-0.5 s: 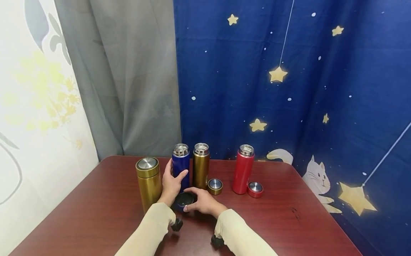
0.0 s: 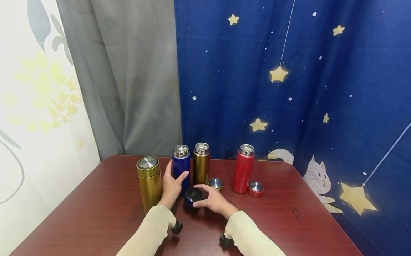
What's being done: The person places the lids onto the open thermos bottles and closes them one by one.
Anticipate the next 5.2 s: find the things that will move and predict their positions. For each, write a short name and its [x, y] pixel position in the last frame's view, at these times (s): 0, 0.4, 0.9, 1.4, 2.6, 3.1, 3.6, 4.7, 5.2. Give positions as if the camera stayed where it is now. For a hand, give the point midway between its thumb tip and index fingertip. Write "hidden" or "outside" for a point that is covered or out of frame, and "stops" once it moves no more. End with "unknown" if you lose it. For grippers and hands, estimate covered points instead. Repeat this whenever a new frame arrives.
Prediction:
blue thermos lid with black top: [193, 197] [197, 189] [199, 179] [197, 165] [184, 149] [181, 149] stops
right hand: [190, 196] [194, 189] [198, 178] [197, 164] [182, 147] [177, 146] [174, 146] [174, 151] [173, 150]

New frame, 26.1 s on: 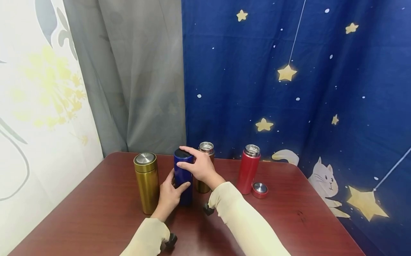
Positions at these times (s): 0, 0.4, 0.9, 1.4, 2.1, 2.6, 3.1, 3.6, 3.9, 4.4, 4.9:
left hand: [180, 174] [180, 174] [175, 173] [173, 172] [183, 177] [189, 176] [197, 169] [200, 166] stops
right hand: [175, 155] [174, 155] [170, 153] [176, 148] [191, 159] [204, 172] [211, 178] [211, 182] [213, 184] [214, 184] [216, 178]

